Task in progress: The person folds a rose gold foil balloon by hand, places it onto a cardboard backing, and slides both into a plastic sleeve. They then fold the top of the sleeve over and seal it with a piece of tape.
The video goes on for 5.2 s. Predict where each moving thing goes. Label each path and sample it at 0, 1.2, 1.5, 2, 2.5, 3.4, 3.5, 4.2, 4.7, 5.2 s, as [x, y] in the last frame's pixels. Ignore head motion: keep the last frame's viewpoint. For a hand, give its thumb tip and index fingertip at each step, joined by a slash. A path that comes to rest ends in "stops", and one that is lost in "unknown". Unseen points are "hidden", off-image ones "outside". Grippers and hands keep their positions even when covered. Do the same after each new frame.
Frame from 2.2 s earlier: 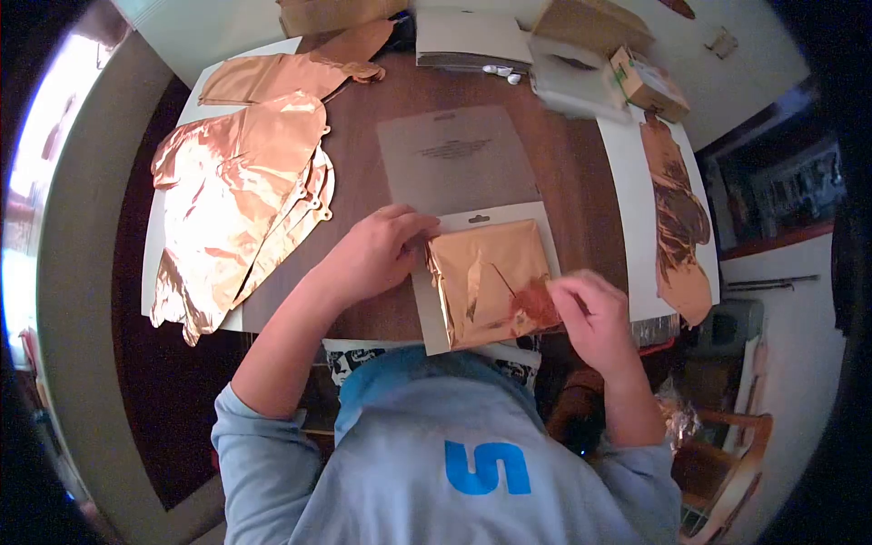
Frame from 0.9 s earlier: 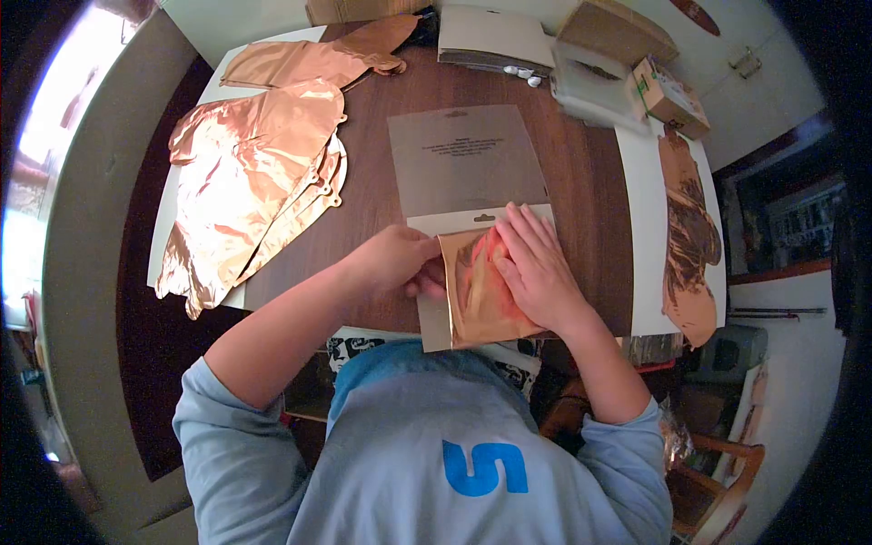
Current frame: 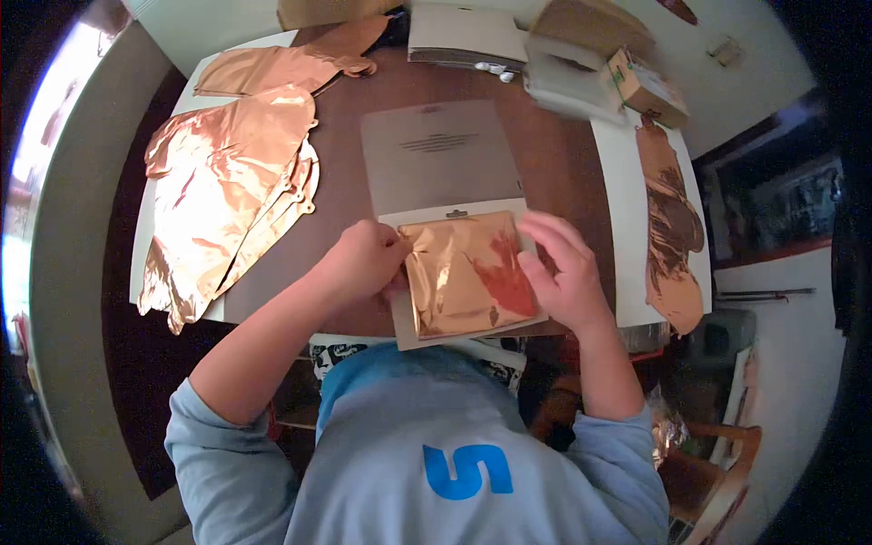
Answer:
left hand: [409, 243]/[401, 269] [472, 285]/[454, 220] [475, 290]/[458, 223] [478, 298]/[466, 226] [492, 324]/[479, 238] [496, 298]/[489, 233] [495, 297]/[485, 231] [503, 305]/[484, 221] [508, 303]/[482, 218] [514, 306]/[507, 228]
right hand: [525, 253]/[525, 229] [530, 292]/[520, 306] [525, 287]/[521, 302] [526, 304]/[524, 316] [525, 287]/[519, 295] [519, 290]/[517, 298] [518, 289]/[514, 295] [517, 287]/[522, 266] [531, 282]/[540, 264] [531, 289]/[526, 269]

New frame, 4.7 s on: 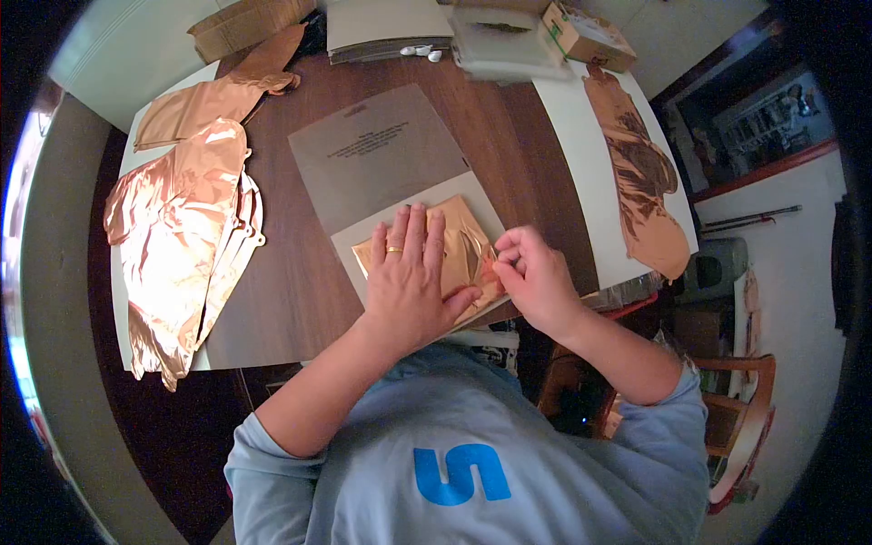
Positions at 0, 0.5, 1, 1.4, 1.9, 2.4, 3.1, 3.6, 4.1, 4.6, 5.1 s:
left hand: [477, 291]/[431, 211] [485, 293]/[460, 214] [486, 290]/[437, 208] [482, 291]/[437, 217] [474, 290]/[440, 214] [474, 296]/[438, 213] [380, 271]/[351, 233] [464, 288]/[423, 221] [416, 314]/[363, 248] [419, 307]/[389, 251] [397, 312]/[364, 252]
right hand: [498, 265]/[503, 244] [499, 271]/[488, 252] [499, 280]/[490, 249] [496, 275]/[489, 245] [447, 265]/[448, 206] [442, 267]/[448, 201] stops

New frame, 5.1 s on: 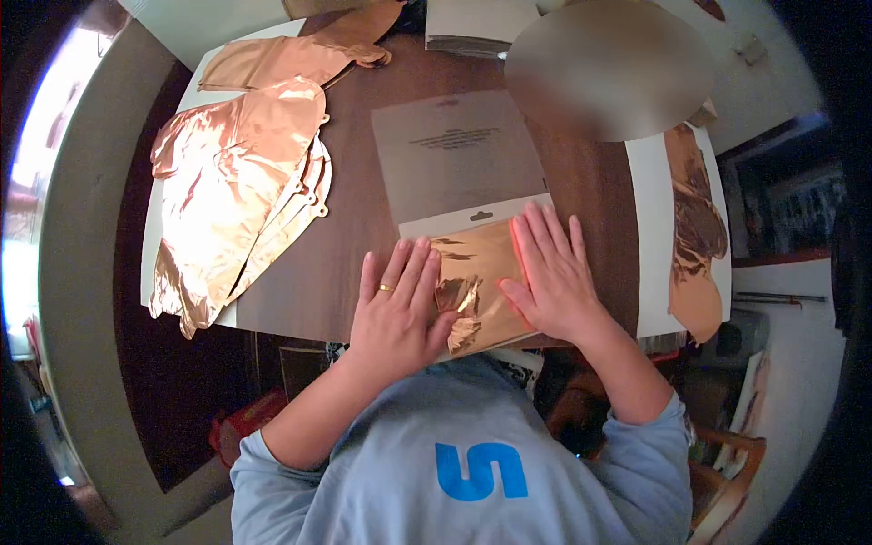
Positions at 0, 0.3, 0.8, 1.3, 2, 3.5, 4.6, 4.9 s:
folded rose gold foil balloon: [484, 282] [485, 284] [487, 284] [486, 282] [482, 281] [486, 280] [505, 340] [484, 361]
cardboard backing card: [484, 278] [484, 278] [484, 278] [484, 278] [481, 275] [482, 273] [504, 332] [480, 354]
clear plastic sleeve with warning text: [455, 153] [455, 153] [455, 153] [455, 153] [455, 153] [455, 153] [467, 198] [472, 203]
left hand: [449, 316]/[431, 251] [439, 311]/[419, 243] [532, 299]/[506, 233] [468, 314]/[438, 244] [477, 382]/[499, 335] [503, 295]/[489, 220] [463, 271]/[465, 243] [461, 255]/[460, 245]
right hand: [505, 283]/[524, 217] [503, 283]/[524, 218] [505, 283]/[521, 219] [504, 282]/[526, 216] [504, 282]/[523, 218] [505, 280]/[523, 219] [534, 369]/[527, 345] [524, 374]/[508, 358]

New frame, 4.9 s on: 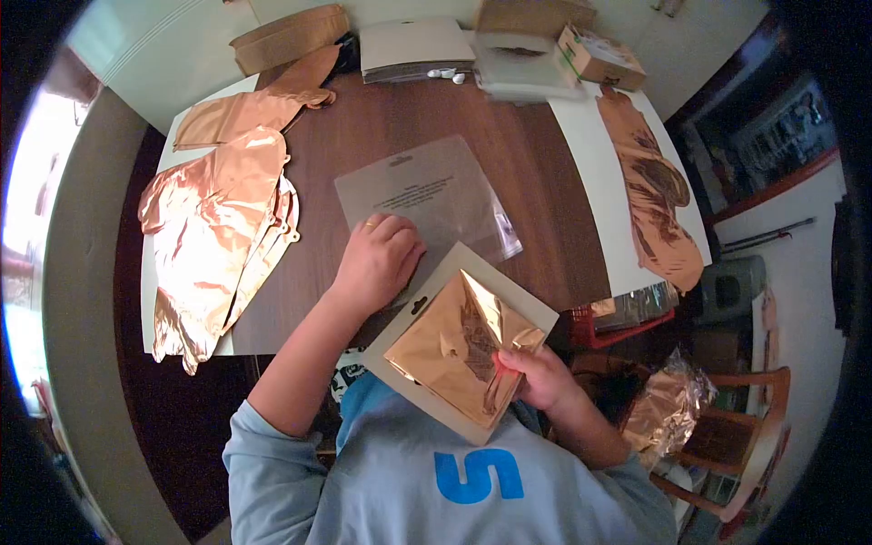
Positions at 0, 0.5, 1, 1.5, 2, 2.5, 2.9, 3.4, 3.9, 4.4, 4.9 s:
folded rose gold foil balloon: [463, 346] [468, 332] [477, 320] [461, 320] [452, 321] [453, 315] [470, 305] [449, 313] [449, 385] [438, 383] [448, 325]
cardboard backing card: [461, 343] [465, 328] [475, 316] [461, 313] [454, 314] [456, 308] [472, 298] [451, 307] [452, 378] [436, 376] [444, 319]
clear plastic sleeve with warning text: [425, 207] [419, 207] [406, 216] [406, 202] [416, 205] [432, 195] [460, 225] [438, 269] [448, 354] [435, 373] [444, 317]
left hand: [419, 251]/[416, 242] [413, 262]/[409, 245] [411, 277]/[402, 277] [407, 292]/[405, 282] [400, 281]/[394, 273] [363, 226]/[376, 221] [407, 315]/[429, 306] [412, 324]/[420, 310] [406, 384]/[414, 370] [377, 428]/[370, 384] [409, 399]/[372, 331]
right hand: [503, 350]/[486, 340] [511, 336]/[496, 308] [509, 334]/[499, 332] [480, 347]/[476, 338] [472, 344]/[464, 349] [482, 342]/[470, 344] [500, 332]/[489, 327] [482, 344]/[477, 335] [541, 332]/[518, 326] [508, 388]/[496, 378] [495, 390]/[515, 318]

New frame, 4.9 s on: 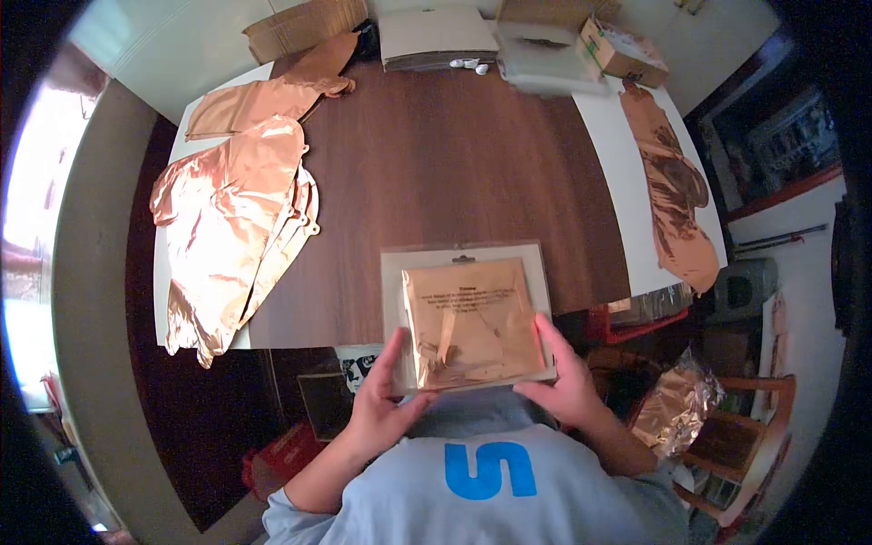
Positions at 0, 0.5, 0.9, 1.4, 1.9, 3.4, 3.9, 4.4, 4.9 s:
folded rose gold foil balloon: [471, 322] [468, 297] [472, 290] [472, 291] [470, 282] [477, 302] [482, 303] [473, 306] [464, 287]
cardboard backing card: [467, 316] [464, 293] [468, 285] [468, 286] [468, 276] [475, 299] [478, 302] [469, 303] [463, 282]
clear plastic sleeve with warning text: [467, 313] [464, 292] [468, 283] [468, 284] [467, 277] [475, 299] [478, 302] [469, 303] [463, 284]
left hand: [429, 395]/[395, 328] [420, 369]/[366, 310] [488, 265]/[458, 216] [492, 277]/[459, 210] [442, 351]/[442, 297] [451, 240]/[430, 237] [457, 239]/[451, 239] [442, 221]/[435, 186] [462, 363]/[458, 291]
right hand: [515, 387]/[538, 316] [535, 344]/[573, 303] [500, 355]/[485, 346] [476, 350]/[456, 351] [478, 340]/[459, 343] [506, 355]/[489, 359] [503, 362]/[487, 354] [503, 361]/[481, 363] [492, 348]/[474, 347]

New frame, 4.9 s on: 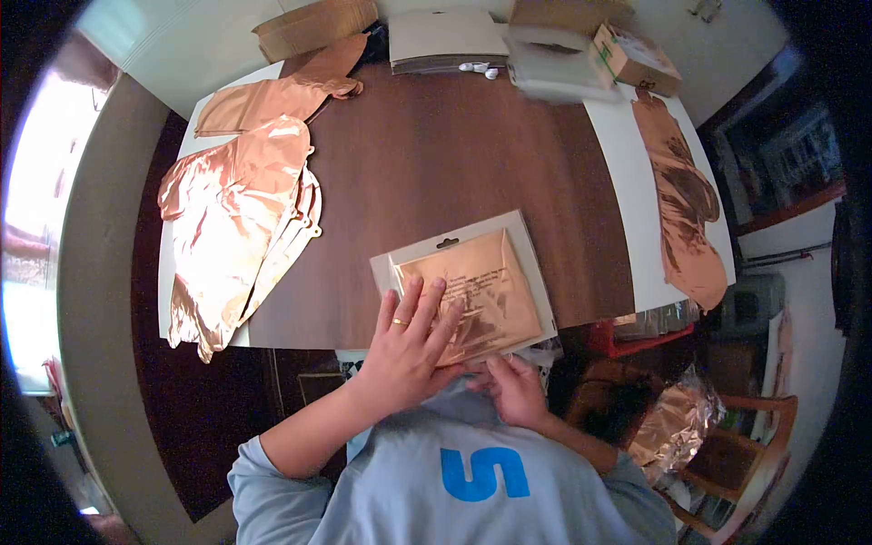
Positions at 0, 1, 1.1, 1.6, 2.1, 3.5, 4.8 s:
folded rose gold foil balloon: [466, 294] [461, 260] [455, 252] stops
cardboard backing card: [465, 290] [459, 257] [453, 250] [451, 257] [450, 250] [450, 250] [452, 257]
clear plastic sleeve with warning text: [465, 292] [459, 260] [453, 253] stops
left hand: [458, 373]/[456, 300] [422, 341]/[427, 319] [421, 332]/[424, 313] [438, 331]/[450, 305] [462, 335]/[476, 305] [455, 340]/[470, 313] [485, 321]/[490, 309]
right hand: [490, 359]/[472, 356] [496, 344]/[479, 370] [504, 374]/[505, 383] [512, 339]/[508, 305] [511, 102]/[515, 98] [474, 90]/[477, 87] [536, 322]/[541, 314]

